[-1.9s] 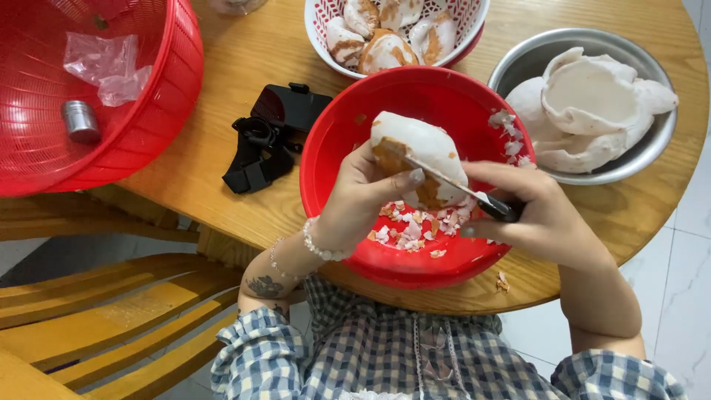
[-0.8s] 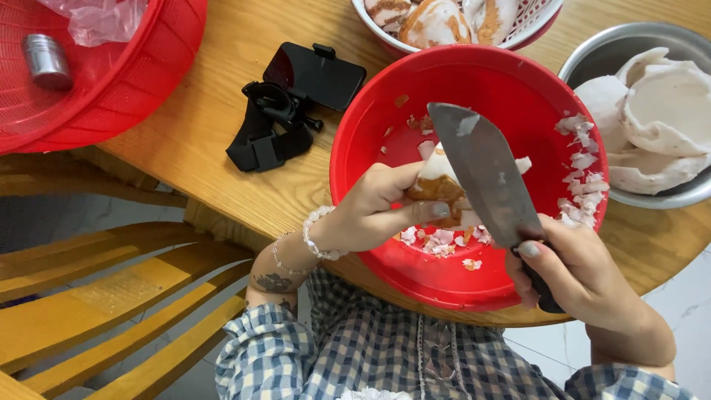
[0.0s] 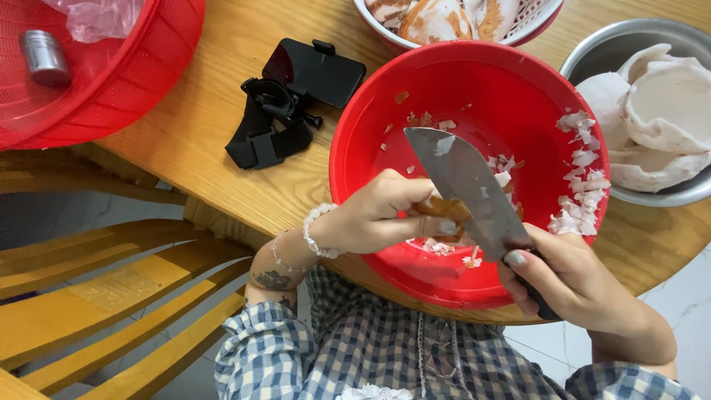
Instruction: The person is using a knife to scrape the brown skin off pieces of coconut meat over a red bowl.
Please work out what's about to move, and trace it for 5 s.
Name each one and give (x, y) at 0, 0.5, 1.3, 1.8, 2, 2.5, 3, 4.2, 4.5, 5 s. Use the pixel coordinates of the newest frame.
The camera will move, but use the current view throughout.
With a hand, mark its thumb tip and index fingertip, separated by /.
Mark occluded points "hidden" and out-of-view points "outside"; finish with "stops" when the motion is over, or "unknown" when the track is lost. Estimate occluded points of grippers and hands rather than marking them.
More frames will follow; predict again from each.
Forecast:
large knife with black handle: (478, 209) (474, 210) (474, 202) (470, 203) (471, 210) (464, 203) (472, 192) (532, 171) (582, 139) (578, 149)
coconut meat piece with brown skin: (450, 213) (448, 207) (462, 204) (463, 205) (463, 205) (460, 205) (450, 204) (464, 200) (469, 197) (477, 212)
left hand: (448, 230)/(451, 221) (444, 220)/(458, 204) (447, 222)/(469, 206) (453, 227)/(466, 220) (445, 220)/(465, 207) (447, 212)/(454, 211) (448, 197)/(472, 183) (450, 216)/(469, 162) (452, 222)/(462, 201) (460, 215)/(478, 158)
right hand: (513, 253)/(513, 277) (510, 254)/(511, 281) (508, 243)/(518, 276) (504, 245)/(506, 270) (510, 249)/(519, 280) (500, 244)/(503, 269) (505, 238)/(507, 263) (551, 237)/(531, 233) (539, 222)/(542, 209) (489, 220)/(522, 206)

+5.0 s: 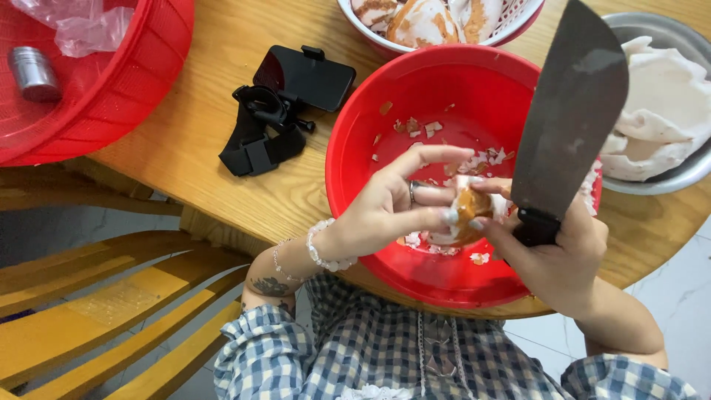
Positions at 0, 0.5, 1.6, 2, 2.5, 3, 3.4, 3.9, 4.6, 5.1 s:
large knife with black handle: (564, 144) (552, 194) (561, 129) (529, 126) (488, 129) (512, 112) (531, 114) (554, 104) (562, 125) (469, 208)
coconut meat piece with brown skin: (469, 211) (456, 227) (457, 218) (462, 208) (451, 202) (470, 188) (479, 193) (483, 177) (461, 182) (433, 172)
left hand: (451, 214)/(467, 158) (455, 220)/(473, 199) (446, 209)/(420, 208) (458, 239)/(441, 204) (437, 224)/(423, 211) (464, 202)/(484, 142) (473, 215)/(496, 195) (451, 203)/(465, 124) (453, 204)/(450, 167) (410, 201)/(433, 182)
right hand: (481, 218)/(513, 203) (463, 246)/(469, 249) (519, 163)/(523, 139) (497, 172)/(511, 118) (470, 190)/(472, 138) (484, 192)/(493, 141) (501, 187)/(502, 148) (514, 171)/(517, 130) (512, 198)/(524, 156) (525, 240)/(506, 200)

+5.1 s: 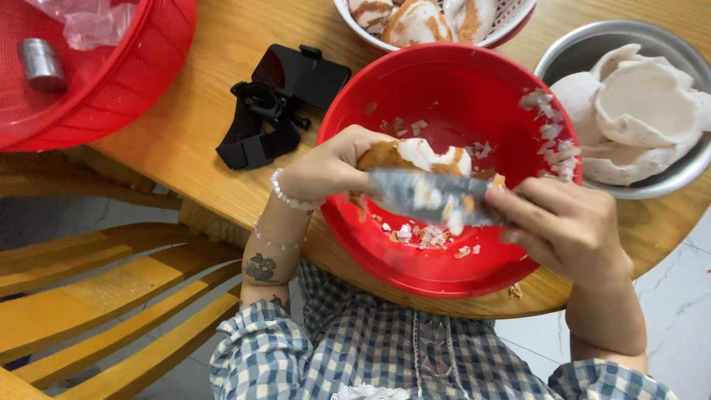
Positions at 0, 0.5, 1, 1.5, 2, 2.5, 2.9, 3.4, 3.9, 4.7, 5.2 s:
large knife with black handle: (455, 201) (459, 231) (451, 239) (453, 247) (452, 241) (459, 239) (457, 233) (454, 224) stops
coconut meat piece with brown skin: (420, 164) (415, 183) (424, 196) (419, 200) (420, 198) (425, 198) (422, 191) (427, 185) (424, 185) (429, 190) (436, 190)
left hand: (397, 192)/(420, 175) (390, 191)/(417, 180) (400, 209)/(423, 199) (390, 203)/(434, 176) (393, 204)/(437, 175) (403, 209)/(440, 183) (403, 203)/(438, 179) (412, 192)/(440, 185) (412, 192)/(443, 183) (416, 203)/(432, 206) (415, 202)/(444, 195)
right hand: (509, 232)/(492, 193) (498, 238)/(481, 219) (477, 241)/(466, 227) (479, 250)/(474, 230) (479, 244)/(473, 230) (493, 248)/(485, 226) (486, 243)/(479, 223) (474, 235)/(473, 218) (474, 237)/(471, 216) (464, 230)/(463, 217) (466, 227)/(469, 216)

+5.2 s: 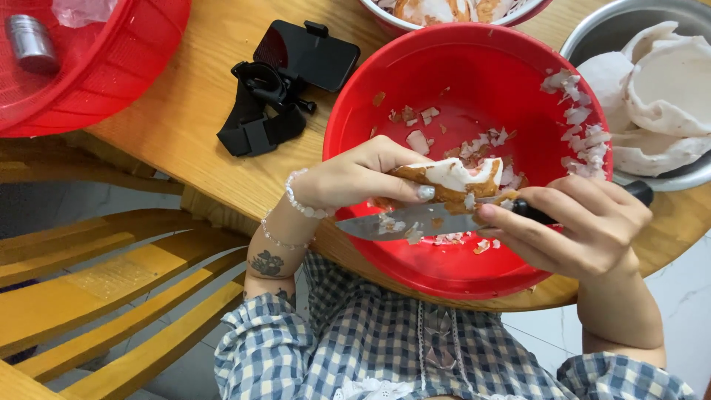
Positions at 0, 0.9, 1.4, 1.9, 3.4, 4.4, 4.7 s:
large knife with black handle: (461, 216) (462, 213) (477, 176) (471, 200) (460, 242) (457, 246) (460, 239)
coconut meat piece with brown skin: (448, 181) (457, 177) (455, 190) (455, 164) (449, 203) stops
left hand: (425, 193)/(457, 186) (419, 197)/(460, 187) (423, 197)/(422, 211) (413, 182)/(456, 173) (404, 225)/(432, 228) (406, 223)/(400, 232) (403, 221)/(404, 232)
right hand: (479, 221)/(484, 210) (488, 228)/(488, 204) (511, 204)/(528, 176) (514, 215)/(516, 191) (501, 250)/(501, 224) (496, 251)/(497, 223) (504, 249)/(503, 216)

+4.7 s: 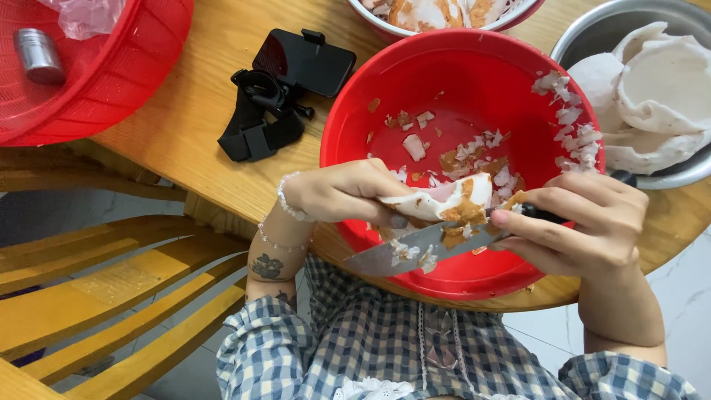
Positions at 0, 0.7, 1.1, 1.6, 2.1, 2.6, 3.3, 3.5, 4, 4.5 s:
large knife with black handle: (455, 238) (452, 244) (472, 209) (531, 138) (531, 124) (522, 135) (467, 200) (465, 202) (470, 188) (479, 204)
coconut meat piece with brown skin: (440, 203) (441, 211) (440, 216) (439, 221) (433, 198) (435, 192) (443, 174) (449, 174) (448, 193) (454, 175)
left hand: (399, 220)/(400, 232) (410, 231)/(410, 239) (410, 221)/(444, 217) (405, 231)/(427, 234) (395, 205)/(432, 198) (396, 206)/(433, 193) (394, 195)/(441, 176) (395, 207)/(444, 197) (405, 204)/(416, 214) (398, 198)/(437, 183)
right hand: (498, 246)/(497, 214) (494, 250)/(483, 214) (528, 228)/(498, 199) (569, 179)/(564, 222) (566, 162)/(522, 180) (560, 174)/(520, 201) (509, 221)/(499, 192) (506, 221)/(496, 192) (507, 215)/(503, 179) (525, 228)/(522, 175)

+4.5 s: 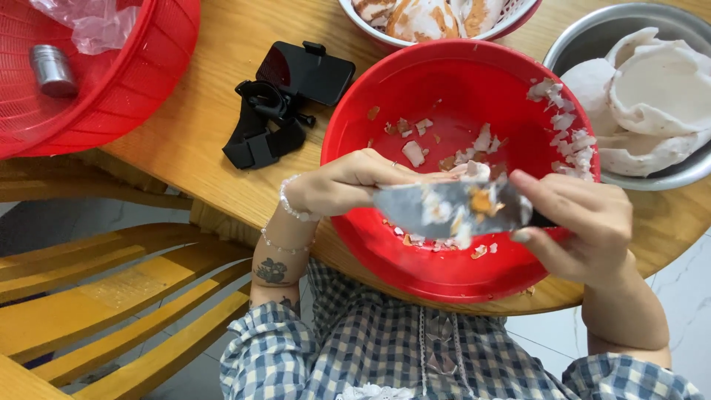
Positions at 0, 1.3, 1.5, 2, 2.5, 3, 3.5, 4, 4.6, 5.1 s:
large knife with black handle: (475, 207) (547, 162) (483, 206) (507, 199) (503, 217) (492, 226) (461, 209) (459, 168) (447, 193) (467, 162)
coconut meat piece with brown skin: (450, 178) (445, 210) (443, 221) (436, 217) (427, 218) (431, 222) (446, 231) (439, 149) (447, 156) (448, 130)
left hand: (396, 202)/(433, 186) (410, 211)/(454, 199) (422, 223)/(456, 221) (406, 210)/(449, 201) (399, 213)/(438, 198) (396, 210)/(457, 196) (444, 270)/(449, 246) (443, 193)/(444, 174) (426, 194)/(429, 178) (431, 189)/(424, 188)
right hand: (521, 230)/(517, 177) (515, 204)/(536, 157) (485, 223)/(484, 193) (526, 197)/(516, 190) (508, 197)/(510, 171) (501, 239)/(487, 216) (485, 216)/(471, 200) (494, 207)/(512, 132) (470, 214)/(489, 174) (498, 196)/(520, 145)

